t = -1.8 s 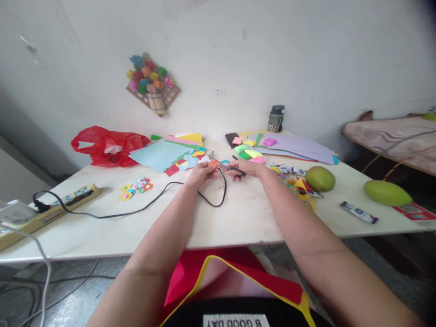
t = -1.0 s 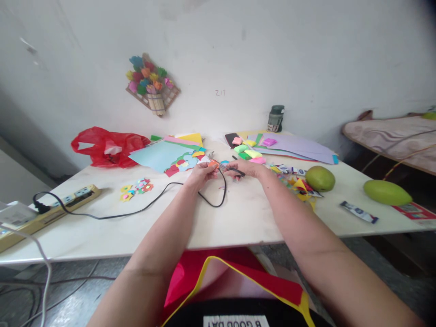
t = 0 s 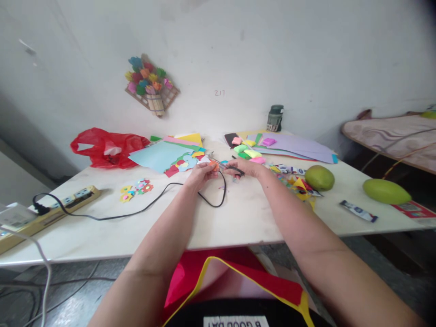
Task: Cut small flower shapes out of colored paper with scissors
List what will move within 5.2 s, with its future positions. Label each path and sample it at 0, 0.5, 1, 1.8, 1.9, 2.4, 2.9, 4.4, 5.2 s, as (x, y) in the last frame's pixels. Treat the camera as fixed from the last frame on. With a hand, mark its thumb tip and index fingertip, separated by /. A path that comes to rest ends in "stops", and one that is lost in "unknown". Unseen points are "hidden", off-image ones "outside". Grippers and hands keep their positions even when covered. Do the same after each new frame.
black-handled scissors: (226, 167) (225, 165) (225, 166) (224, 166) (224, 166) (224, 165) (223, 165) (227, 157) (227, 154)
right hand: (222, 175)/(227, 175) (222, 171)/(227, 174) (222, 170)/(224, 174) (220, 171)/(224, 174) (219, 171)/(224, 174) (219, 172)/(223, 174) (219, 173)/(223, 174) (222, 169)/(223, 164) (225, 165)/(223, 158)

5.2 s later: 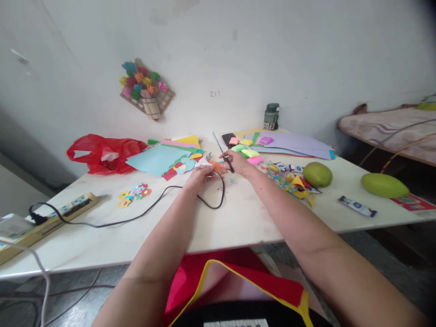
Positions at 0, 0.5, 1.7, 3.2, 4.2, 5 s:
black-handled scissors: (224, 154) (222, 156) (224, 153) (225, 168) stops
right hand: (223, 166)/(220, 159) (222, 168)/(219, 161) (223, 165)/(221, 158) (222, 174)/(227, 176) stops

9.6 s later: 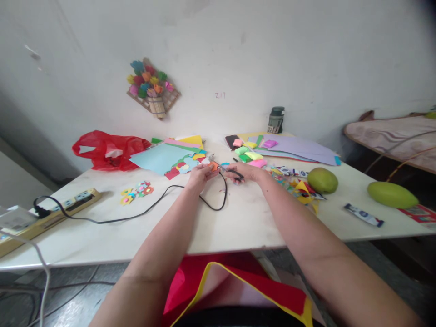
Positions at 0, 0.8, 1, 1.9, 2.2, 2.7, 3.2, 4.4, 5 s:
black-handled scissors: (225, 169) (226, 170) (226, 170) (226, 168) (227, 168) (227, 168) (227, 167) (226, 157) (226, 167)
left hand: (214, 166)/(209, 168) (214, 166)/(209, 168) (214, 165)/(209, 168) (218, 167)/(213, 170) (218, 168)/(213, 169) (217, 166)/(214, 168) (219, 168)/(214, 166) (224, 172)/(219, 170) (221, 168)/(217, 168)
right hand: (222, 174)/(231, 178) (224, 171)/(232, 178) (225, 172)/(232, 177) (223, 173)/(228, 176) (223, 174)/(229, 176) (224, 173)/(230, 177) (224, 173)/(229, 176) (224, 171)/(222, 163) (223, 173)/(225, 173)

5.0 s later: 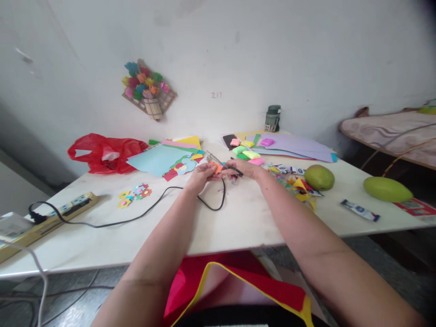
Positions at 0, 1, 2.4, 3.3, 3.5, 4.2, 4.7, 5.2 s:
black-handled scissors: (224, 167) (225, 170) (225, 171) (225, 171) (225, 170) (225, 157) stops
right hand: (221, 173)/(223, 173) (224, 175)/(228, 177) (222, 180)/(225, 179) (223, 178)/(225, 178) (223, 177)/(225, 177) (222, 169)/(221, 163) stops

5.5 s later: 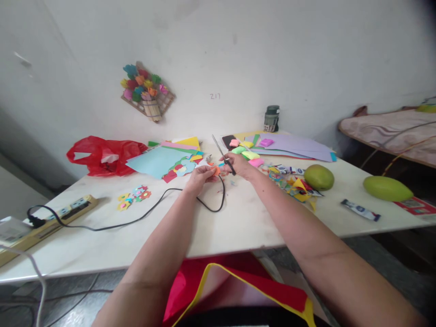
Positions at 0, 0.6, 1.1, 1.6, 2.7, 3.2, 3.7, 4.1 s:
black-handled scissors: (224, 156) (224, 169) (225, 171) (224, 172) (224, 171) (224, 169) (226, 168) (226, 157)
left hand: (217, 170)/(213, 173) (216, 168)/(211, 171) (216, 170)/(212, 170) (216, 169)/(212, 170) (216, 169)/(212, 170) (216, 169)/(211, 169) (214, 168)/(211, 166) (216, 168)/(214, 164)
right hand: (221, 170)/(221, 162) (223, 181)/(224, 178) (221, 181)/(224, 180) (220, 182)/(224, 180) (219, 180)/(224, 179) (221, 177)/(224, 178) (223, 177)/(225, 176) (221, 169)/(222, 161)

